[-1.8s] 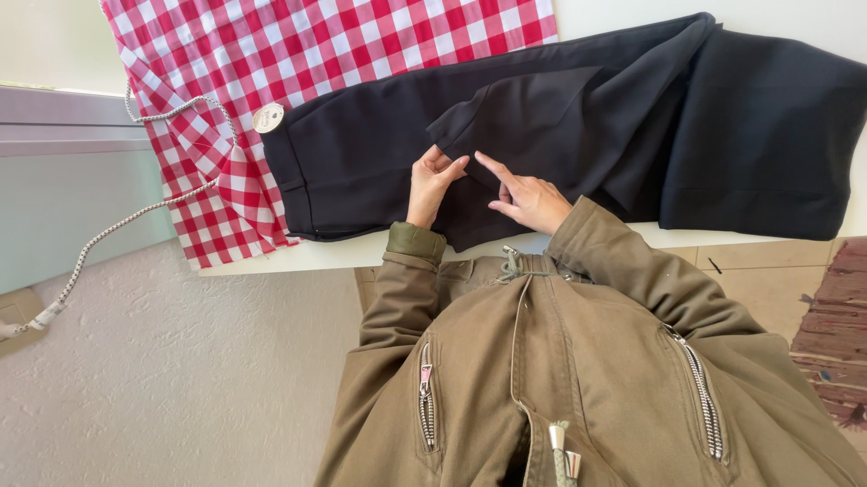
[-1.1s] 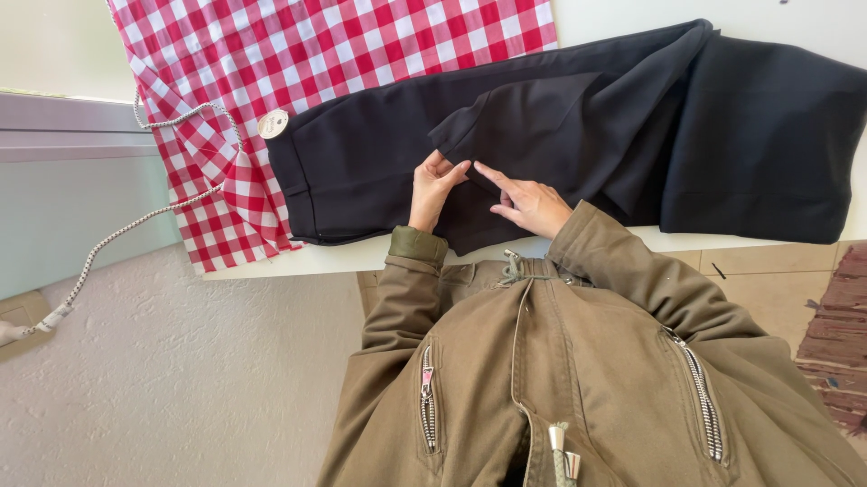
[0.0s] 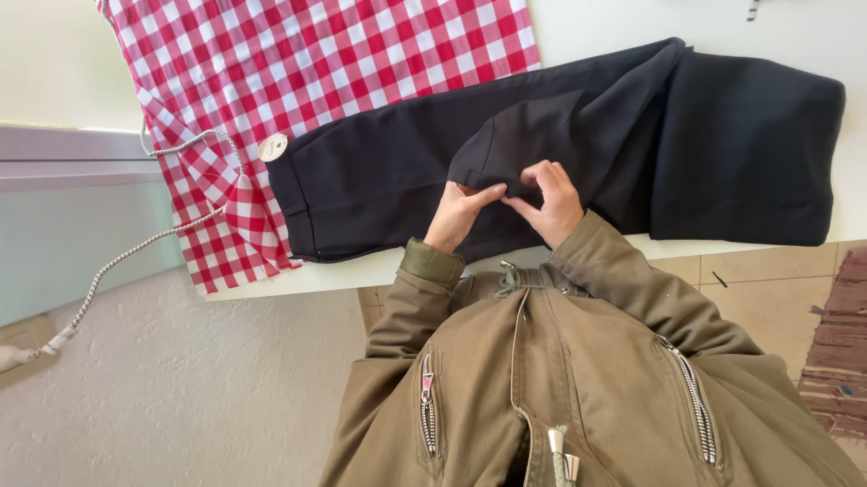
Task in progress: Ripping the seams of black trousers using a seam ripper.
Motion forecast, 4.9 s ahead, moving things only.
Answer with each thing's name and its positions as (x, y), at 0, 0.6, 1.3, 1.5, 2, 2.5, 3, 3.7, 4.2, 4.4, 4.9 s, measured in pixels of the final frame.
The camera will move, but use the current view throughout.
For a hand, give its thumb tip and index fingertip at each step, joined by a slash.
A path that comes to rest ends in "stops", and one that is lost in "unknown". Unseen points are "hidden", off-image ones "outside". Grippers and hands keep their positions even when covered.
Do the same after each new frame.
black trousers: (555, 149) (566, 151) (563, 154) (565, 162) (563, 165) (530, 164) (551, 168) stops
left hand: (500, 184)/(501, 165) (534, 193)/(538, 169) (519, 184)/(525, 177) (527, 188)/(530, 186) (566, 190)/(572, 176) (560, 171)/(561, 155) (560, 177)/(561, 163) stops
right hand: (509, 197)/(528, 177) (552, 188)/(557, 178) (610, 186)/(604, 181) (617, 189)/(614, 181) (642, 186)/(641, 179) (611, 170)/(611, 165) (612, 178)/(611, 174) stops

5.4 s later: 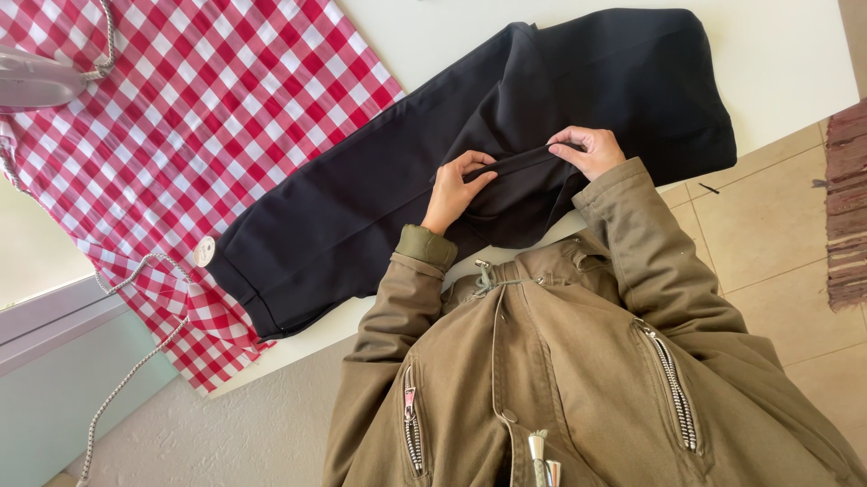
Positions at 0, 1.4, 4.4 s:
black trousers: (485, 152) (474, 160) (357, 201)
left hand: (493, 173)/(490, 162) (312, 200)/(301, 182) (369, 231)/(354, 211)
right hand: (550, 148)/(549, 145) (557, 219)/(540, 202) (366, 44)/(372, 31)

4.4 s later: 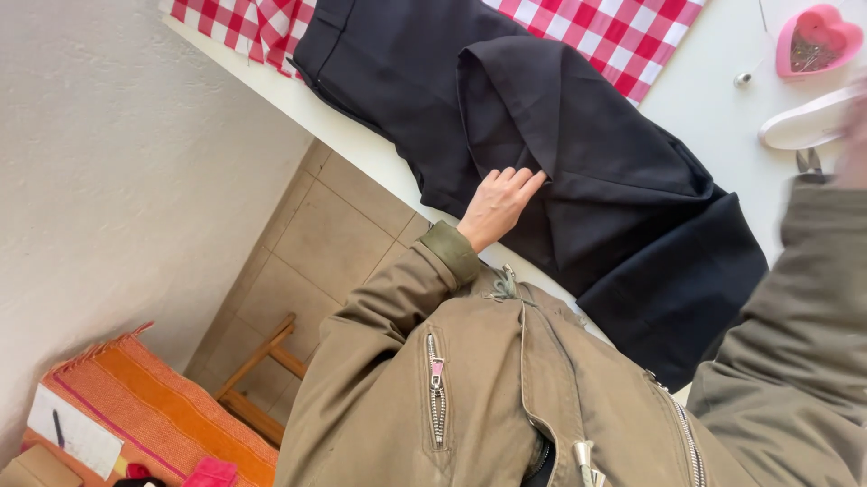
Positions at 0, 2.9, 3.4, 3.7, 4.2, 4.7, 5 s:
black trousers: (555, 169) (666, 258) (702, 284) (687, 287) (652, 244) (608, 215) (615, 215)
red-handled seam ripper: hidden hidden outside outside (719, 340) (698, 286) (692, 281)
left hand: (522, 193)/(542, 170) (655, 167)/(654, 158) (567, 31)/(569, 26) outside (688, 352)/(688, 334) (633, 275)/(638, 269) (636, 277)/(639, 284)
right hand: (752, 129)/(766, 131) outside (826, 481)/(839, 478) (772, 465)/(803, 478) (695, 326)/(709, 318) (668, 278)/(669, 274) (669, 276)/(661, 275)

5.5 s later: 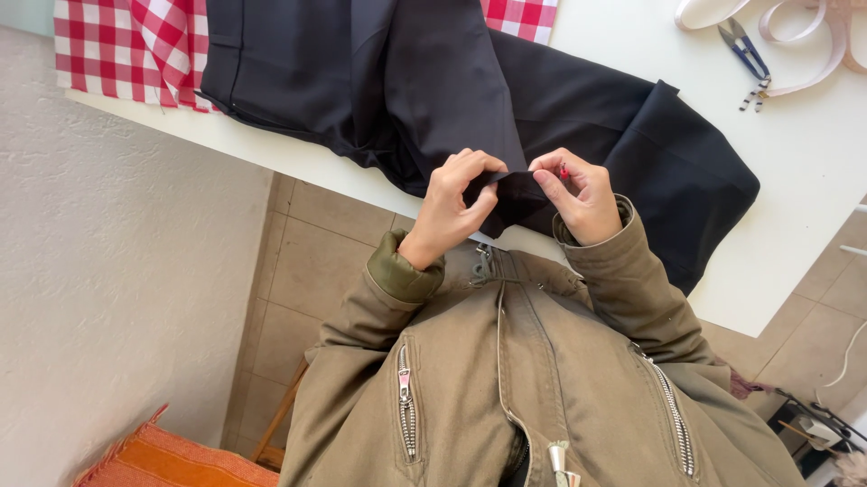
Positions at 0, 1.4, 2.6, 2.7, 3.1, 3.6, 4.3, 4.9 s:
black trousers: (474, 119) (474, 120) (487, 121) (487, 121) (490, 121) (490, 123) stops
red-handled seam ripper: (564, 173) (575, 206) (554, 201) (557, 207) (556, 210) (554, 208) (558, 209) (563, 211)
left hand: (494, 183)/(499, 170) (510, 197)/(512, 194) (516, 202)/(519, 195) (516, 202)/(520, 195) (517, 206)/(521, 196) (522, 211)/(522, 194) (528, 217)/(529, 198) (533, 218)/(535, 199)
right hand: (537, 175)/(533, 176) (522, 196)/(528, 178) (562, 209)/(550, 181) (553, 215)/(551, 189) (555, 219)/(551, 196) (553, 217)/(547, 196) (558, 215)/(552, 197) (565, 218)/(558, 197)

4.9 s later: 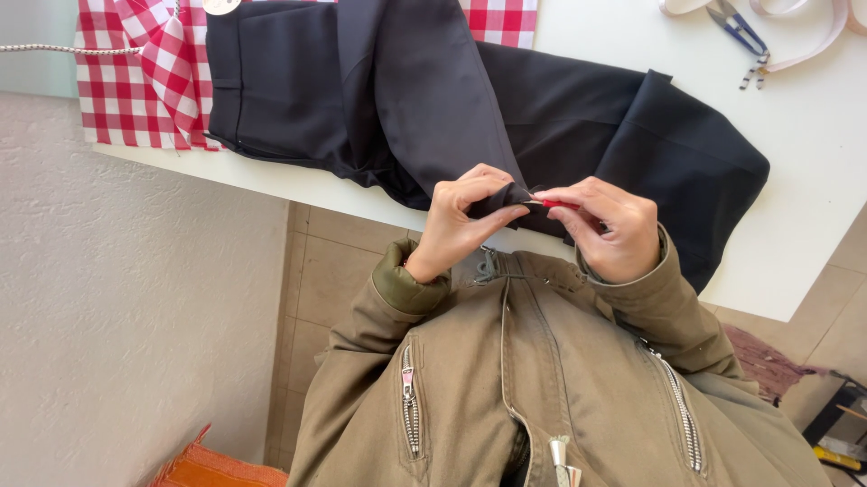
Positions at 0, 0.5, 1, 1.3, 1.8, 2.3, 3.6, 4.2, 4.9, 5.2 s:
black trousers: (474, 127) (476, 129) (482, 122) (472, 123) (482, 130) (482, 137) (476, 130) (503, 137) stops
red-handled seam ripper: (550, 203) (554, 201) (577, 210) (588, 191) (526, 222) (563, 235) (538, 162) (544, 178) (537, 239) (536, 246)
left hand: (522, 213)/(522, 194) (520, 210)/(522, 195) (514, 200)/(514, 188) (499, 184)/(497, 168) (428, 155)/(423, 154) (356, 196)/(357, 190) (477, 187)/(485, 184) (513, 219)/(516, 209) (504, 222)/(508, 211) (498, 218)/(503, 205)
right hand: (553, 209)/(543, 190) (557, 204)/(555, 192) (534, 191)/(533, 164) (544, 178)/(546, 172) (510, 219)/(505, 206) (550, 210)/(542, 195) (520, 175)/(520, 178) (529, 192)/(525, 196) (546, 252)/(527, 257) (546, 256)/(521, 263)

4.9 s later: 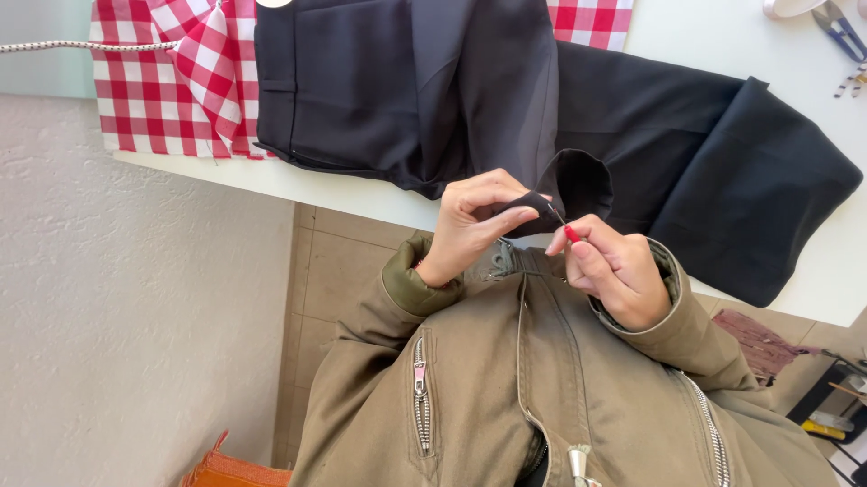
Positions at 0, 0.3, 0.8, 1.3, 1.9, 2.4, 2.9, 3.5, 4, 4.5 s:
black trousers: (535, 124) (541, 125) (549, 126) stops
right hand: (578, 244)/(558, 249) (579, 249)/(552, 256) (577, 250)/(550, 260) (577, 247)/(550, 259) (572, 235)/(559, 253) (578, 221)/(563, 247) (579, 219)/(565, 245) (577, 232)/(573, 216) (566, 236)/(550, 239) (566, 232)/(550, 238)

